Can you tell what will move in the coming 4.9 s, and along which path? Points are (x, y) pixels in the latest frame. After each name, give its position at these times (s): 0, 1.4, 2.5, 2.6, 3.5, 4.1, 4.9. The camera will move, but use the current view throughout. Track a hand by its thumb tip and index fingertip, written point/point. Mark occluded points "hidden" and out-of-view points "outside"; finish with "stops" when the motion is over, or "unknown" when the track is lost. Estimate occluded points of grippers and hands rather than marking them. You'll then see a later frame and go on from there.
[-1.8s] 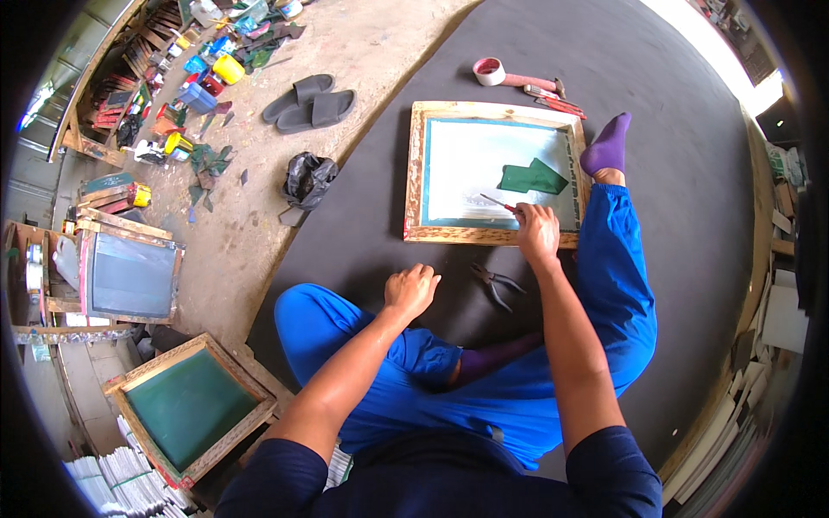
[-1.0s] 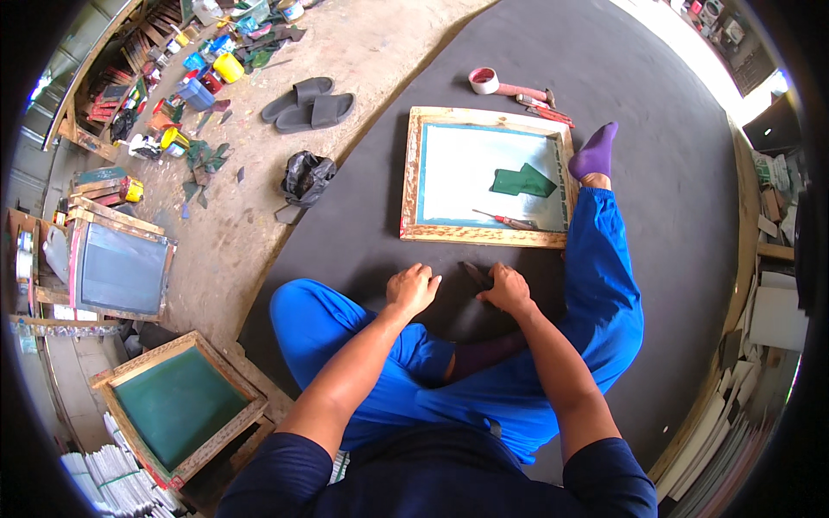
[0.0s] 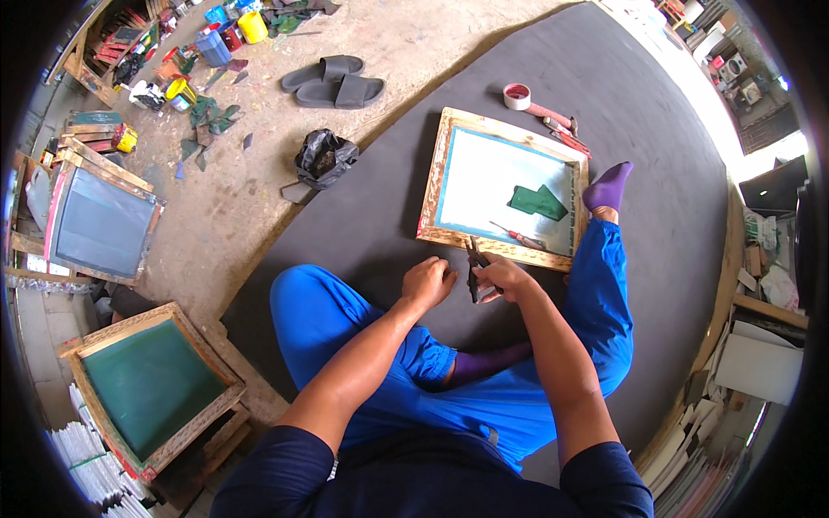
black pliers: (475, 264) (470, 258) (461, 262) (461, 261) (459, 259) (446, 289) (471, 257)
left hand: (456, 273)/(444, 275) (452, 262)/(441, 266) (440, 270)/(423, 274) (440, 269)/(423, 274) (439, 261)/(426, 269) (432, 257)/(421, 264) (445, 272)/(430, 278)
right hand: (472, 270)/(471, 265) (465, 272)/(473, 264) (457, 269)/(464, 267) (457, 268)/(465, 265) (457, 271)/(460, 262) (437, 293)/(442, 296) (462, 260)/(474, 272)

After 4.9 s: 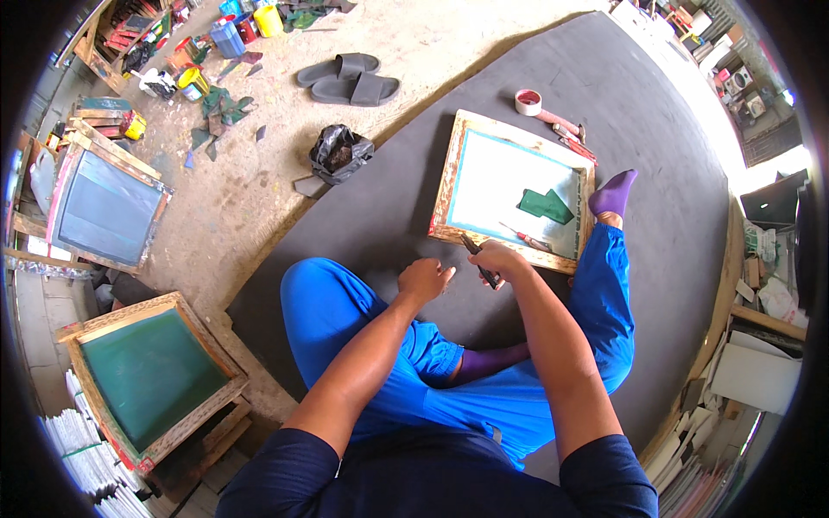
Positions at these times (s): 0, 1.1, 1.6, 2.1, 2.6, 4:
black pliers: (479, 256) (471, 252) (450, 274) (471, 278) (483, 257) (451, 285)
left hand: (453, 270)/(438, 276) (457, 264)/(444, 269) (444, 252)/(446, 261) (443, 270)/(436, 268) (450, 276)/(437, 269) (441, 256)/(438, 265)
right hand: (470, 259)/(481, 271) (474, 261)/(479, 261) (452, 284)/(459, 282) (461, 282)/(466, 286) (476, 260)/(484, 267) (445, 296)/(452, 296)

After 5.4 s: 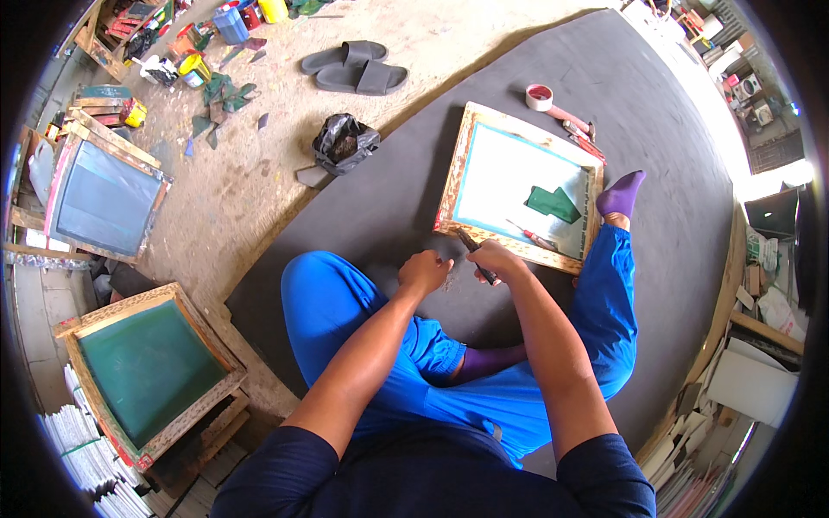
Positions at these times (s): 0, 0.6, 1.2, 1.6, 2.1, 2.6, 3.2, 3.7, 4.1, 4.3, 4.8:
black pliers: (477, 253) (467, 252) (477, 267) (483, 249) (496, 249) (475, 243) (470, 263) (474, 252) (470, 245) (472, 241) (479, 279)
left hand: (452, 262)/(438, 264) (448, 254)/(438, 259) (441, 260)/(438, 260) (454, 272)/(444, 276) (461, 270)/(450, 273) (463, 270)/(452, 273) (454, 260)/(443, 263) (453, 259)/(445, 258) stops
right hand: (469, 257)/(478, 269) (465, 262)/(473, 264) (468, 273)/(472, 277) (476, 251)/(486, 261) (482, 242)/(493, 244) (478, 256)/(482, 266) (463, 269)/(467, 276) (469, 259)/(479, 269) (473, 258)/(474, 264) (471, 249)/(471, 259) (473, 285)/(479, 289)

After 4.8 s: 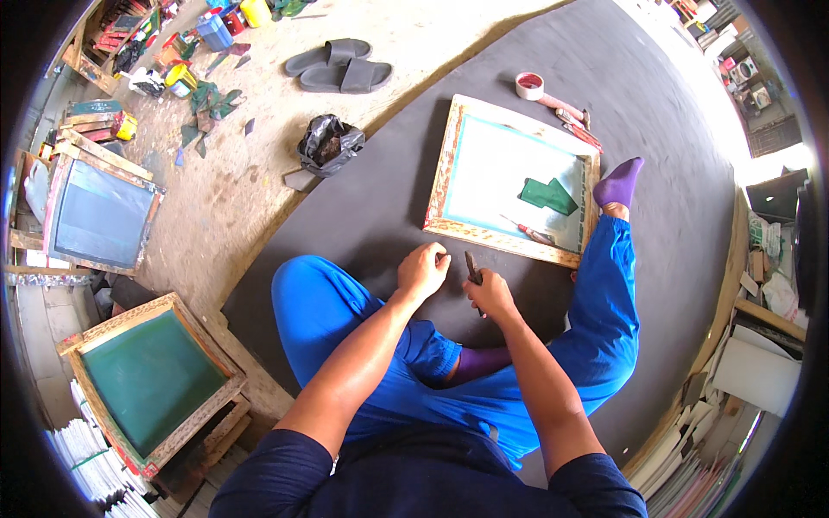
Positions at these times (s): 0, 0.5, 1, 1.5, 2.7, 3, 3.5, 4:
black pliers: (474, 276) (452, 257) (456, 249) (452, 246) (456, 243) (460, 242) (453, 242) (449, 264)
left hand: (448, 258)/(441, 254) (433, 262)/(432, 229) (442, 267)/(436, 232) (436, 243)/(430, 240) (439, 252)/(427, 250) (442, 250)/(431, 249) (437, 245)/(431, 248) (432, 241)/(434, 249)
right hand: (467, 282)/(474, 286) (444, 262)/(446, 269) (446, 251)/(450, 260) (447, 253)/(457, 252) (451, 249)/(460, 261) (456, 248)/(461, 255) (452, 254)/(460, 256) (448, 274)/(453, 270)

